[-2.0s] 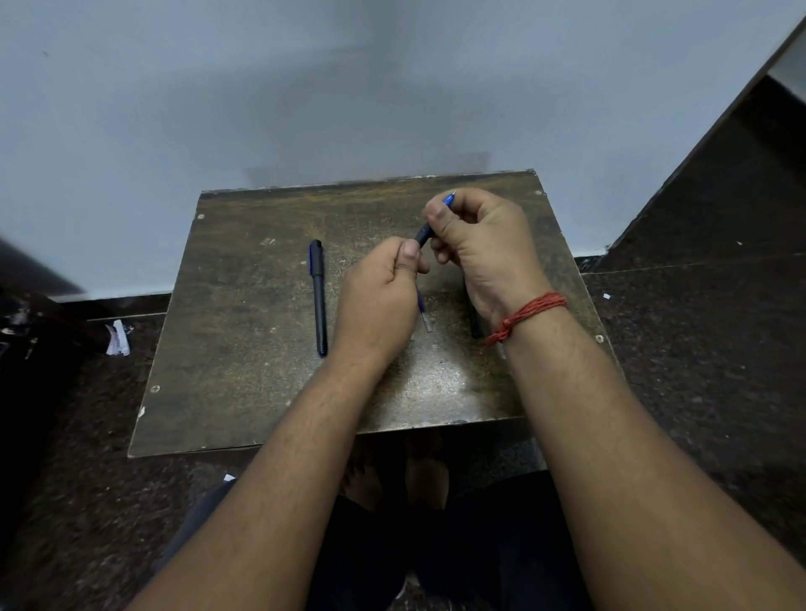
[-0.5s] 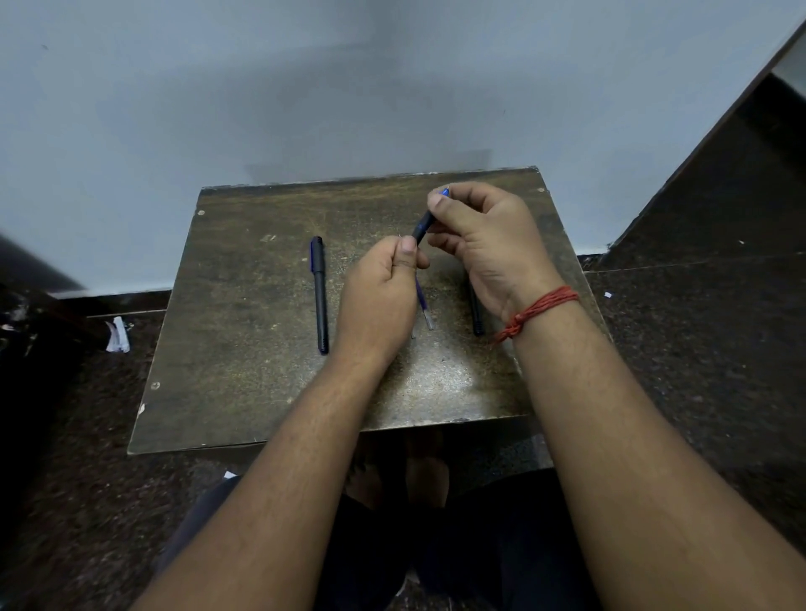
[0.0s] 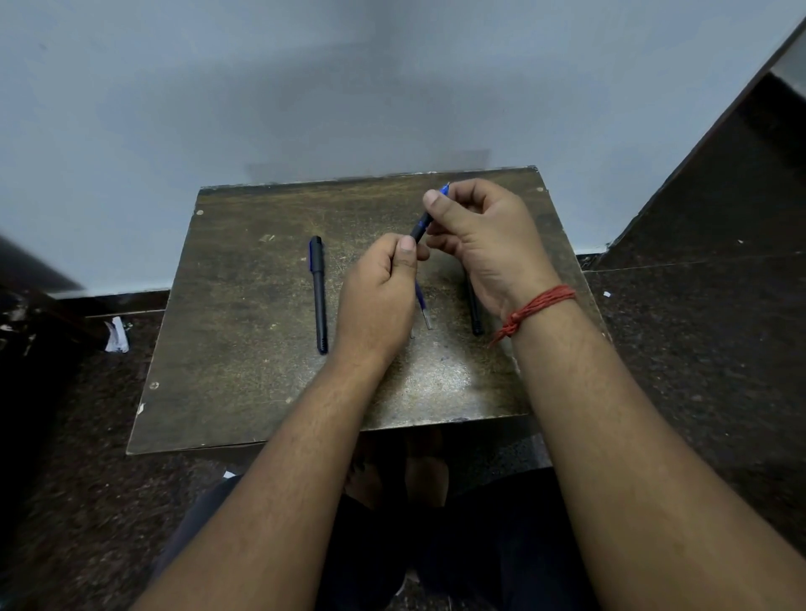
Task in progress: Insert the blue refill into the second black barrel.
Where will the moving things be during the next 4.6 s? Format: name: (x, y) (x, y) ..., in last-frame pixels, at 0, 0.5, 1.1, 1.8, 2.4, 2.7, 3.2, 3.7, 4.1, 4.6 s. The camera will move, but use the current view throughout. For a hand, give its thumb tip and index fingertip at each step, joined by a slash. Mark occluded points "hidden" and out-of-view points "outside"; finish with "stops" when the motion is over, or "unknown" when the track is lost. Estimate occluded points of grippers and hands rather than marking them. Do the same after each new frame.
black pen barrel: (416, 237) (412, 236) (413, 237) (415, 236) (417, 238) (393, 226) (389, 224) (391, 226) (405, 230) (419, 238)
black pen grip with blue tip: (432, 210) (429, 208) (431, 208) (439, 201) (496, 163) (510, 182) (498, 224) (488, 259) stops
blue pen refill: hidden hidden hidden hidden (438, 212) (409, 198) (401, 196) (404, 197) (424, 200) (476, 194)
left hand: (403, 237)/(427, 258) (402, 235)/(426, 257) (400, 237)/(423, 258) (401, 239)/(423, 257) (410, 246)/(427, 218) (386, 233)/(400, 205) (382, 233)/(396, 206) (383, 234)/(396, 206) (397, 238)/(410, 209) (412, 245)/(425, 217)
right hand: (428, 200)/(434, 205) (429, 210)/(429, 204) (433, 212)/(428, 188) (440, 200)/(438, 193) (499, 166)/(503, 154) (508, 189)/(510, 186) (495, 237)/(501, 233) (497, 180)/(489, 187) (413, 206)/(420, 224) (497, 173)/(491, 181)

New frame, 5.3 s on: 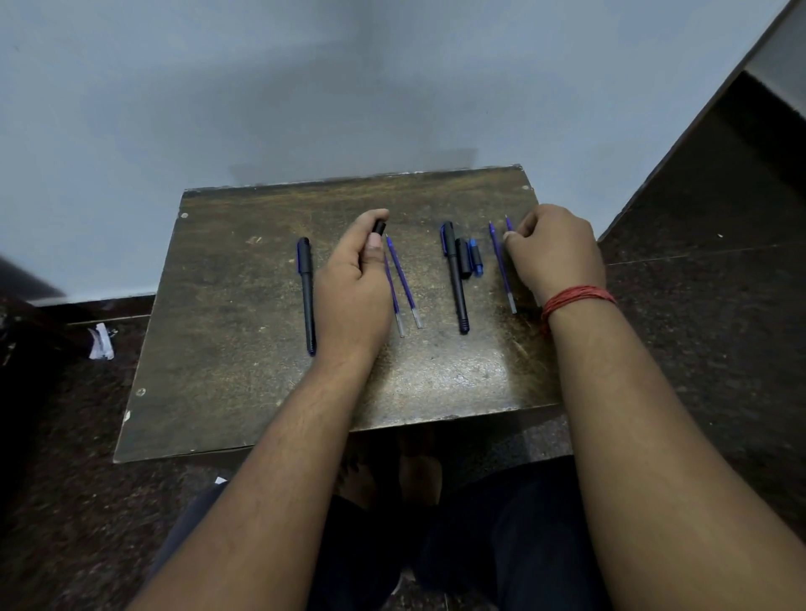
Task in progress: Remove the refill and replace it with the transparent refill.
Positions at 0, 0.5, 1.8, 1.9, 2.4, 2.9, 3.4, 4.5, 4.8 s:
black pen barrel: (379, 228) (377, 228) (364, 224) (364, 224) (379, 223) (385, 226) (385, 255) (385, 239) (388, 243)
blue pen refill: (511, 232) (514, 255) (514, 263) (514, 263) (514, 263) (514, 263) (514, 263) (514, 263) hidden
blue pen refill: (403, 281) (403, 281) (382, 264) (384, 264) (383, 240) (420, 230) (464, 199) (406, 205) (400, 218)
left hand: (369, 238)/(384, 210) (369, 237)/(384, 211) (356, 235)/(369, 207) (355, 235)/(368, 208) (368, 232)/(382, 206) (379, 230)/(388, 219) (394, 244)/(400, 240) (387, 240)/(398, 236) (388, 243)/(397, 237)
right hand: (513, 230)/(518, 238) (510, 232)/(517, 238) (410, 260)/(416, 263) (407, 261)/(414, 265) (391, 240)/(413, 247) (419, 225)/(411, 208) (457, 193)/(461, 195) (400, 197)/(395, 221) (420, 186)/(411, 201)

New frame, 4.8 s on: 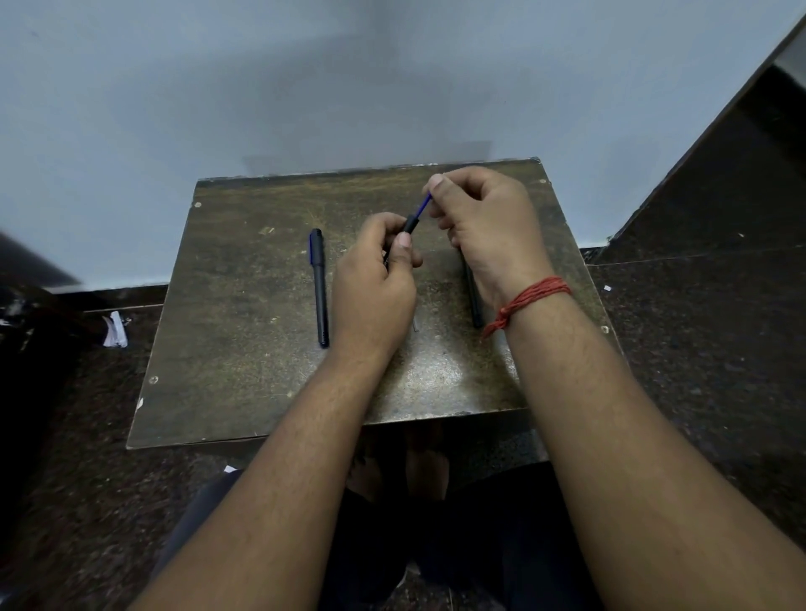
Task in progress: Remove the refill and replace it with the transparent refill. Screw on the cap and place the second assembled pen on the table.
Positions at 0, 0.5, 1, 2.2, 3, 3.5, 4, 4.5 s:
black pen barrel: (402, 236) (364, 216) (369, 217) (413, 236) (408, 236) (415, 242) stops
black pen grip with blue tip: hidden hidden (489, 247) (485, 174) (433, 203) (446, 209) stops
blue pen refill: (424, 204) (374, 183) (379, 185) (438, 202) hidden hidden hidden hidden
left hand: (402, 235)/(411, 229) (358, 223)/(370, 218) (362, 226)/(373, 221) (410, 238)/(422, 240) (406, 237)/(421, 237) (417, 243)/(430, 242) stops
right hand: (436, 177)/(426, 193) (464, 209)/(457, 217) (495, 227)/(502, 237) (481, 169)/(495, 169) (432, 209)/(436, 185) (424, 198)/(445, 211) (429, 187)/(446, 208) (432, 180)/(444, 198)

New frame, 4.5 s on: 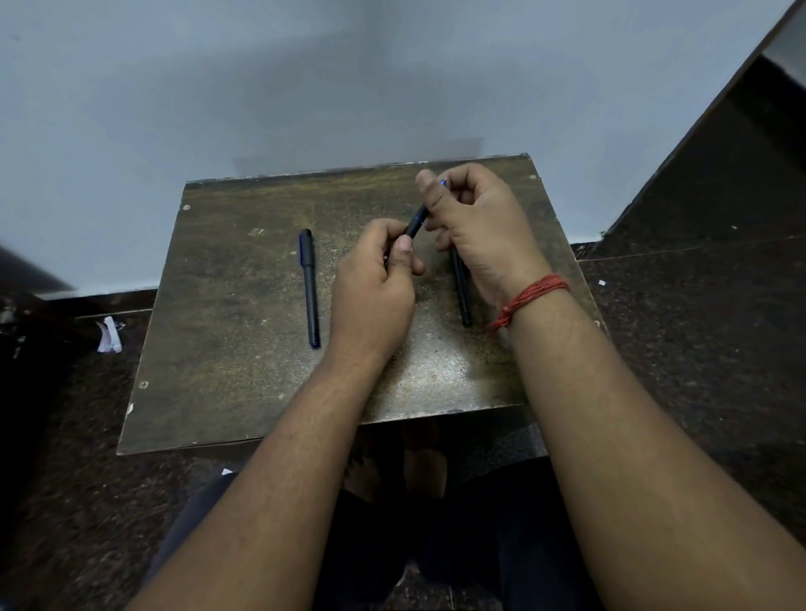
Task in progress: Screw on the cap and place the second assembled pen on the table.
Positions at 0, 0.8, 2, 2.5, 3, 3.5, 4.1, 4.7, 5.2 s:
black pen barrel: (403, 238) (397, 239) (401, 236) (382, 230) (503, 230) (495, 272) (401, 248) (394, 235) (409, 244)
black pen grip with blue tip: (429, 204) (424, 206) (423, 209) (400, 191) (499, 174) (484, 215) (423, 205) (415, 202) (437, 209)
black pen cap: (468, 249) (468, 249) (468, 249) (468, 249) (468, 249) (468, 249) (466, 244) (465, 239) (480, 176)
left hand: (403, 238)/(415, 239) (398, 236)/(413, 239) (398, 241)/(409, 243) (387, 232)/(393, 228) (354, 215)/(366, 222) (351, 222)/(359, 219) (412, 245)/(413, 237) (399, 237)/(403, 236) (417, 240)/(421, 238)
right hand: (419, 178)/(432, 195) (421, 189)/(424, 195) (420, 197)/(419, 205) (392, 199)/(394, 203) (500, 179)/(491, 192) (483, 220)/(492, 230) (418, 205)/(419, 228) (476, 234)/(476, 230) (485, 169)/(488, 165)

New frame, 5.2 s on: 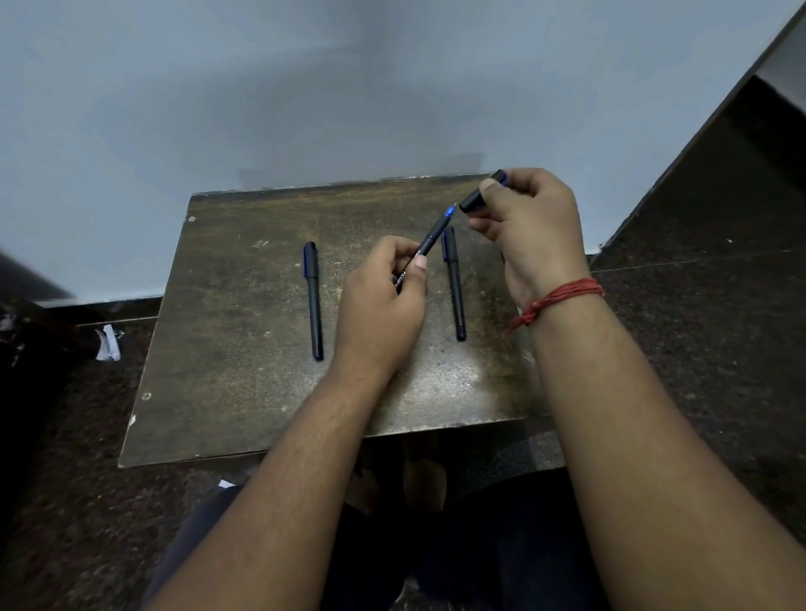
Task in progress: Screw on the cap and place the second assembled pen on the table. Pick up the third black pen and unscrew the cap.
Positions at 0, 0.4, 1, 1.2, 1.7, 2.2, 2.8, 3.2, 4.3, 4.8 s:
black pen barrel: (414, 259) (420, 256) (437, 251) (493, 224) (470, 300) (471, 321) stops
black pen cap: (482, 193) (452, 212) (456, 177) (486, 197) (469, 241) hidden hidden hidden hidden hidden
black pen barrel: (315, 312) (315, 312) (315, 312) (315, 312) (308, 292) (304, 278) (361, 231) (409, 249) (344, 243) (349, 238)
black pen cap: (310, 259) (310, 259) (310, 259) (310, 259) (310, 259) (309, 259) (366, 201) (421, 221) (444, 221) (437, 250)
black pen grip with blue tip: hidden hidden hidden hidden hidden hidden hidden hidden (330, 204) (354, 209)
left hand: (420, 255)/(425, 253) (419, 258)/(426, 259) (413, 241)/(416, 252) (375, 234)/(381, 249) (361, 245)/(365, 246) (310, 265)/(276, 250) (362, 230)/(363, 224) (412, 242)/(417, 258) (349, 240)/(363, 212) (349, 235)/(355, 226)
right hand: (488, 186)/(490, 181) (451, 206)/(459, 195) (443, 192)/(461, 144) (493, 206)/(494, 199) (477, 247)/(483, 241) (444, 223)/(457, 222) (436, 205)/(444, 216) (408, 213)/(417, 231) (434, 211)/(448, 206) (411, 245)/(434, 239)

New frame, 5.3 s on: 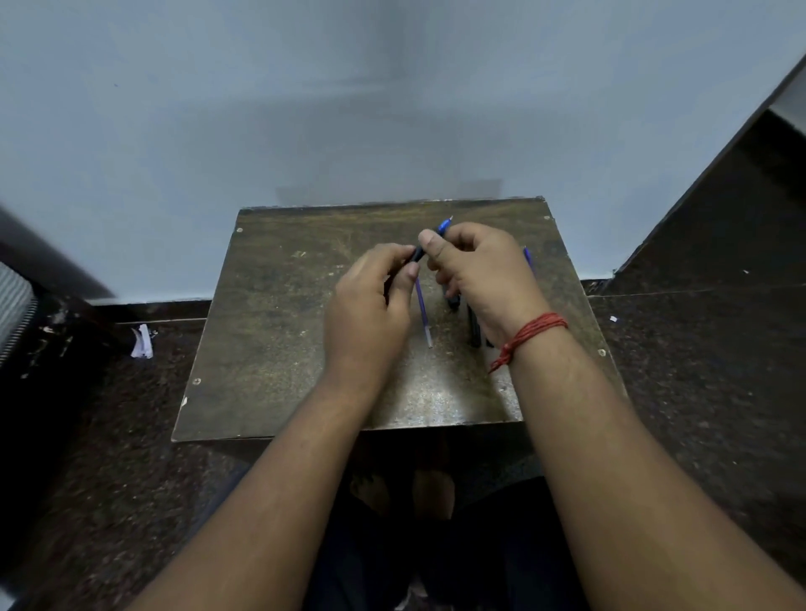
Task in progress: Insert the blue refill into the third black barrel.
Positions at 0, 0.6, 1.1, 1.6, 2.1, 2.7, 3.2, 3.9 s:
black pen barrel: (401, 268) (420, 260) (412, 257) (416, 258) stops
left hand: (412, 265)/(415, 253) (407, 256)/(422, 280) stops
right hand: (421, 233)/(427, 255) (431, 237)/(433, 237) (433, 234)/(435, 213) (436, 236)/(440, 212) (442, 236)/(446, 213) (429, 227)/(439, 223) (431, 229)/(436, 228) (437, 234)/(433, 215)

